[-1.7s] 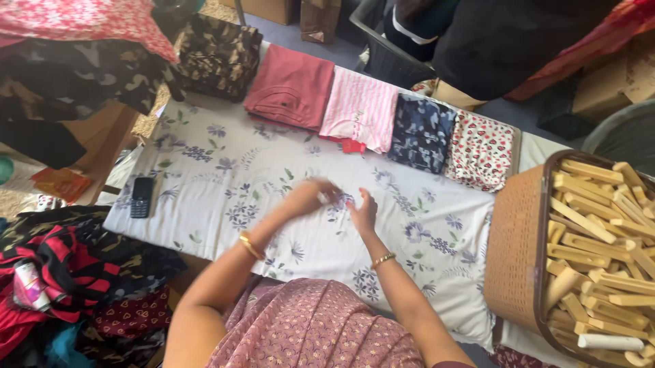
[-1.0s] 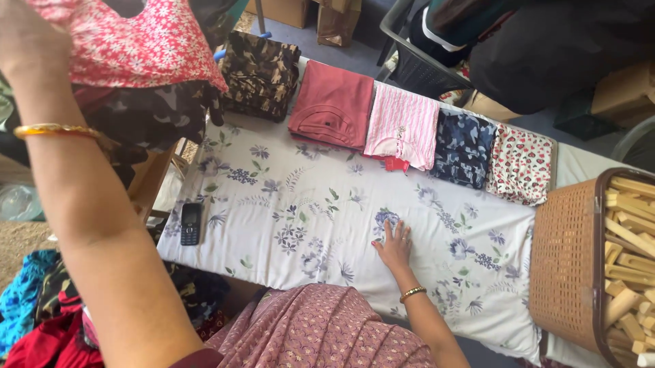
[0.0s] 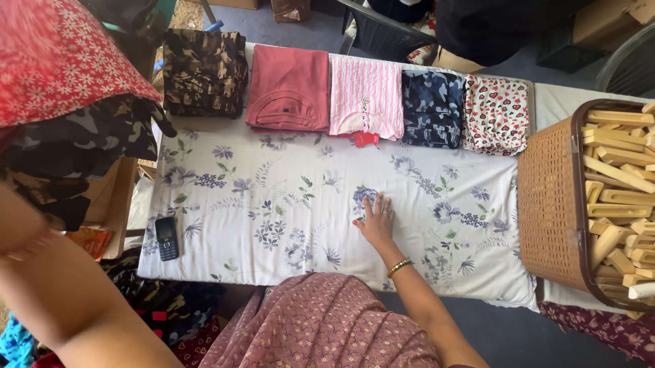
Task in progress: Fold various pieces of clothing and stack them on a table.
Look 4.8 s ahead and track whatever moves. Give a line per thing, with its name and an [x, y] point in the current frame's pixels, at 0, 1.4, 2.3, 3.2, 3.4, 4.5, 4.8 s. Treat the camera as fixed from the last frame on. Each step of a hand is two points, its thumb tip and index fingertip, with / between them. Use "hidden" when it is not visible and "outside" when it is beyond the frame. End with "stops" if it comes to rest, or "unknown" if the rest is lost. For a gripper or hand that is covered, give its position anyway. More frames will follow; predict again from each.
red floral drawstring pants: [61, 66] [341, 192] [365, 207] [348, 183] [348, 180] [356, 204] [333, 181]
left hand: [36, 115]/[52, 115] [302, 225]/[306, 196] [325, 238]/[339, 240] [293, 196]/[276, 186] [312, 200]/[291, 185] [323, 214]/[329, 171] [247, 176]/[250, 150]
right hand: [354, 222]/[366, 196] [415, 229]/[425, 228] [409, 224]/[416, 218] [348, 220]/[350, 206] [311, 260]/[306, 237] [376, 201]/[370, 185] [408, 222]/[405, 216]

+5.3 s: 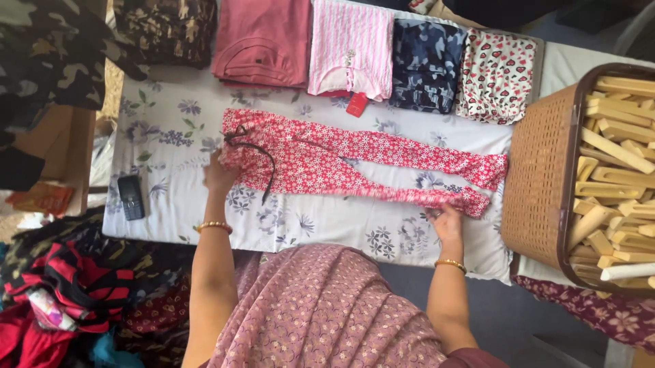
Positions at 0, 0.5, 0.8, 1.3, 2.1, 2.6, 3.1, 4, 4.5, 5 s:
red floral drawstring pants: [333, 162] [327, 174] [319, 171] [317, 156] [304, 149] [312, 144] [311, 152] [333, 149] [339, 154] [334, 150]
left hand: [238, 170]/[216, 149] [182, 193]/[184, 178] [216, 135]/[214, 128] [200, 106]/[201, 103] [201, 184]/[197, 185] [164, 169]/[154, 161] [169, 179]/[161, 173] [204, 160]/[205, 157] [194, 156]/[182, 155] [239, 158]/[245, 145]
right hand: [444, 201]/[440, 196] [477, 210]/[493, 207] [402, 171]/[409, 158] [432, 132]/[433, 128] [423, 194]/[429, 197] [469, 196]/[480, 193] [415, 198]/[412, 191] [464, 169]/[467, 166] [388, 176]/[382, 161] [380, 181]/[374, 169]

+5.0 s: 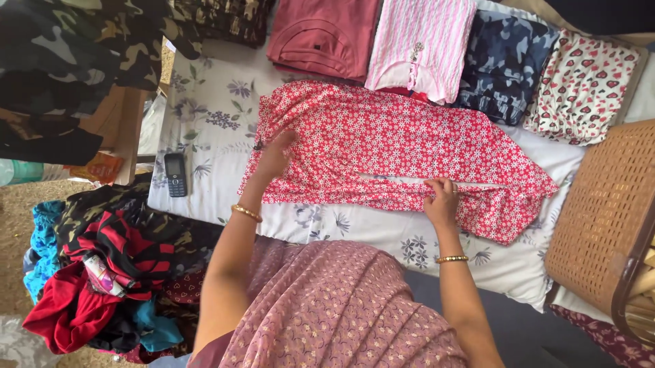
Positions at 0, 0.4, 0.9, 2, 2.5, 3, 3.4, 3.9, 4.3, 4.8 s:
red floral drawstring pants: [387, 155] [381, 154] [370, 159] [371, 162] [371, 163] [373, 166] [372, 163] [370, 159] [361, 139] [360, 120]
left hand: [285, 148]/[293, 136] [277, 200]/[278, 176] [223, 186]/[223, 174] [269, 140]/[268, 131] [259, 137]/[251, 127] [254, 133]/[248, 124] [256, 139]/[247, 130] [257, 119]/[250, 114] [234, 99]/[226, 95] [222, 65]/[225, 54]
right hand: [429, 196]/[426, 181] [439, 196]/[436, 188] [459, 219]/[458, 206] [464, 151]/[465, 144] [464, 147]/[466, 148] [477, 161]/[476, 157] [468, 148]/[470, 140] [470, 144]/[471, 137] [513, 152]/[517, 151] [553, 173]/[558, 173]

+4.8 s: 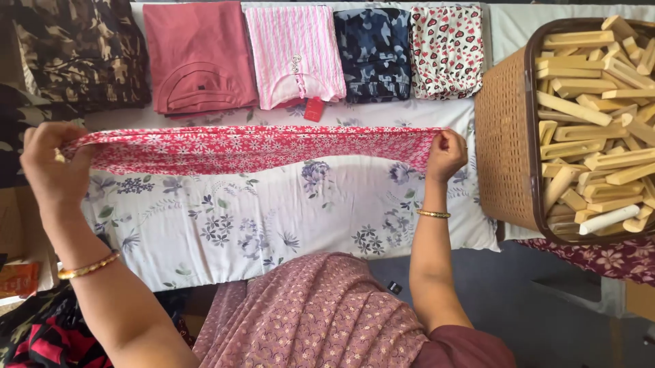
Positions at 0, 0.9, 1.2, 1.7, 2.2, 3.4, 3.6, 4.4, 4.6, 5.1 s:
red floral drawstring pants: [261, 148] [265, 179] [255, 171] [264, 115] [260, 171] [256, 170] stops
left hand: [88, 150]/[84, 140] [102, 179]/[89, 174] [80, 167]/[65, 169] [94, 144]/[73, 141] [132, 225]/[122, 225] [271, 198]/[265, 177] stops
right hand: [441, 132]/[443, 132] [433, 175]/[433, 174] [428, 166]/[431, 160] [435, 125]/[437, 123] [397, 181]/[399, 175] [405, 139]/[409, 133] [408, 129]/[411, 123] [415, 147]/[417, 137] [407, 148]/[415, 135] [410, 142]/[414, 141]

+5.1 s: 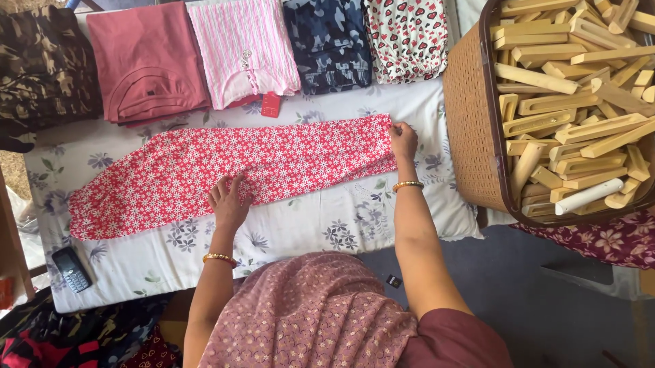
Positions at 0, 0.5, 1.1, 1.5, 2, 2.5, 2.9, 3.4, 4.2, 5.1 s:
red floral drawstring pants: [235, 169] [232, 170] [232, 173] [232, 176] [244, 177] [244, 172] [235, 175] [204, 180] [195, 184] [257, 180]
left hand: [252, 198]/[241, 175] [251, 196]/[241, 176] [287, 134]/[289, 128] [283, 131]/[285, 125] [406, 283]/[438, 295] [385, 354]/[428, 345] [257, 175]/[281, 163] [225, 186]/[210, 166] [192, 195]/[181, 174] [223, 203]/[212, 169]
right hand: [390, 127]/[394, 126] [392, 152]/[402, 133] [388, 123]/[392, 118] [390, 122]/[396, 113] [390, 158]/[400, 148] [392, 156]/[401, 147] [351, 147]/[360, 135] [279, 180]/[276, 171] [275, 174]/[286, 164] [318, 179]/[323, 156]

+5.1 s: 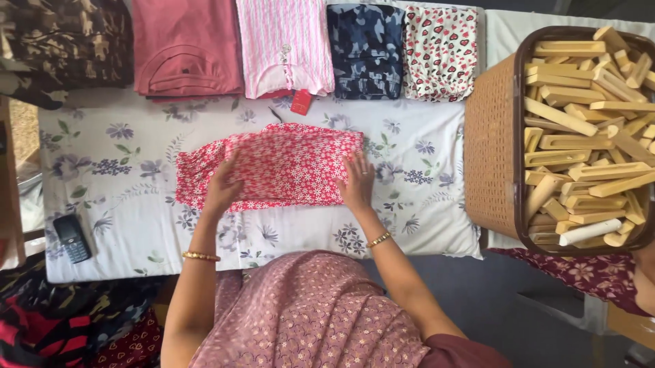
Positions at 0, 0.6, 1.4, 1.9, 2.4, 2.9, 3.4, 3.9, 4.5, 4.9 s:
left hand: [243, 185]/[238, 150] [283, 153]/[288, 147] [286, 137]/[290, 136] [288, 134]/[289, 131] [292, 163]/[297, 148] [193, 192]/[162, 184] [201, 204]/[188, 195] [268, 190]/[274, 175] [246, 190]/[243, 176] [238, 195]/[235, 167]
right hand: [337, 177]/[347, 155] [308, 140]/[302, 127] [297, 125]/[298, 123] [322, 140]/[319, 141] [305, 160]/[303, 142] [366, 170]/[374, 169] [359, 196]/[362, 193] [287, 200]/[281, 182] [322, 179]/[332, 156] [305, 184]/[312, 159]

